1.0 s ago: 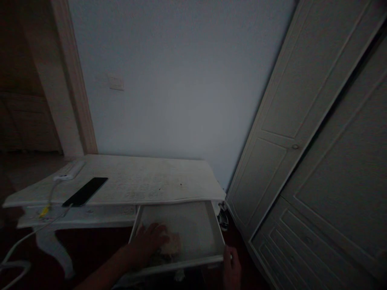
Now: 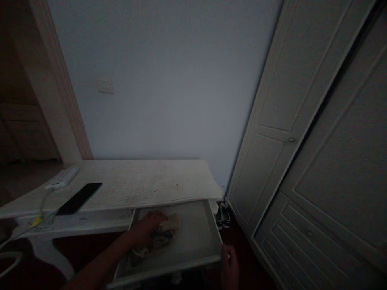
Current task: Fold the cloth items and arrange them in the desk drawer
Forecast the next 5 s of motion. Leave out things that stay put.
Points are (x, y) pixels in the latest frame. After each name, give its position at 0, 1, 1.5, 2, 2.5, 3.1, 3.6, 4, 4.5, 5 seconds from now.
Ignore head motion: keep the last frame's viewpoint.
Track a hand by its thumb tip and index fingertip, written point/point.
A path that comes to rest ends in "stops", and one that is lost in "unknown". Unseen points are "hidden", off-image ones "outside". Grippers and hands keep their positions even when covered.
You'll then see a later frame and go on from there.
beige patterned cloth: (157, 236) (177, 228) (188, 244) (157, 241) (169, 227) (178, 245) (154, 239) (160, 230) (189, 243) hidden
left hand: (148, 247)/(167, 220) (170, 233)/(183, 213) (181, 264)/(196, 239) (143, 246)/(167, 225) (166, 233)/(177, 211) (168, 258)/(186, 240) (145, 247)/(165, 220) (154, 238)/(167, 213) (189, 258)/(197, 248) unknown

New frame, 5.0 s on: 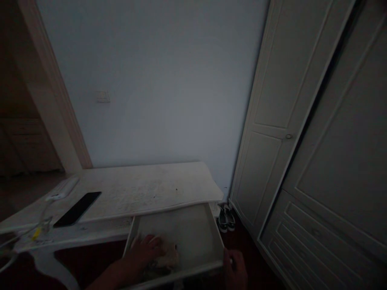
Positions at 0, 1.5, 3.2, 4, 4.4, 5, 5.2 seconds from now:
beige patterned cloth: hidden (170, 227) (186, 226) (151, 239) (187, 224) (167, 257) (153, 241)

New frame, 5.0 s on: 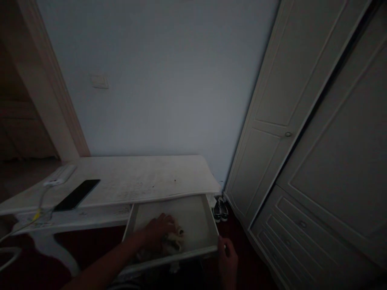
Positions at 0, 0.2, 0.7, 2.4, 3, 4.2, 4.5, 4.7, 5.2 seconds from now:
beige patterned cloth: (164, 242) (151, 227) (170, 241) (161, 222) (182, 227) (170, 218) (186, 216) (178, 237) (147, 234)
left hand: (160, 253)/(176, 232) (152, 234)/(165, 212) (170, 249)/(182, 224) (146, 258)/(149, 243) (147, 256)/(152, 245) (144, 251)/(150, 240) unknown
right hand: (220, 238)/(218, 245) (220, 238)/(218, 243) (187, 237)/(187, 224) (139, 235)/(137, 228) (183, 212)/(179, 200) (163, 212)/(162, 198) (189, 223)/(184, 206) (184, 249)/(176, 227) (141, 237)/(140, 210)

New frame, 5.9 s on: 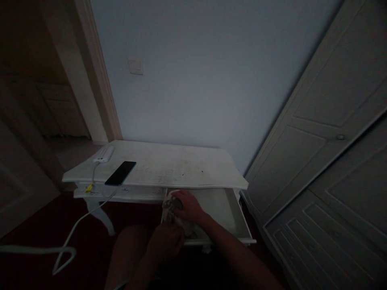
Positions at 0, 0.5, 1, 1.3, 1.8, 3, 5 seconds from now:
beige patterned cloth: (174, 213) (163, 206) (158, 208) (161, 211) (200, 220) (204, 204) (198, 218)
left hand: (179, 234)/(180, 238) (179, 233)/(178, 240) (173, 235)/(175, 230) (175, 235)/(175, 237) (180, 234)/(178, 241) stops
right hand: (173, 212)/(170, 196) (149, 217)/(152, 206) (144, 224)/(147, 220) (166, 215)/(159, 201) (204, 235)/(198, 208) (199, 201)/(198, 190) (199, 229)/(190, 217)

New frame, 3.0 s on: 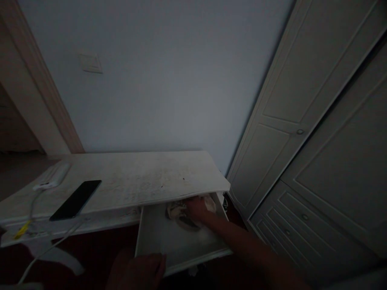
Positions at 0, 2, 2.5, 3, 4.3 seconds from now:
beige patterned cloth: (187, 213) (182, 232) (181, 229) (180, 226) (183, 228)
right hand: (183, 211)/(181, 199) (184, 245)/(173, 233) unknown

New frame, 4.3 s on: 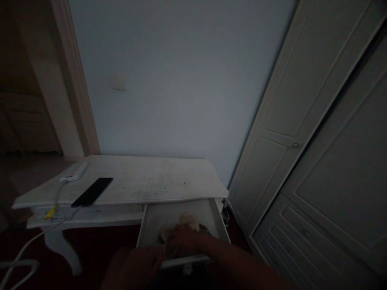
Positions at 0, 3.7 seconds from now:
beige patterned cloth: (181, 230) (195, 221)
left hand: (160, 252)/(161, 261) (156, 249)/(155, 255)
right hand: (175, 256)/(168, 252) (196, 212)/(191, 204)

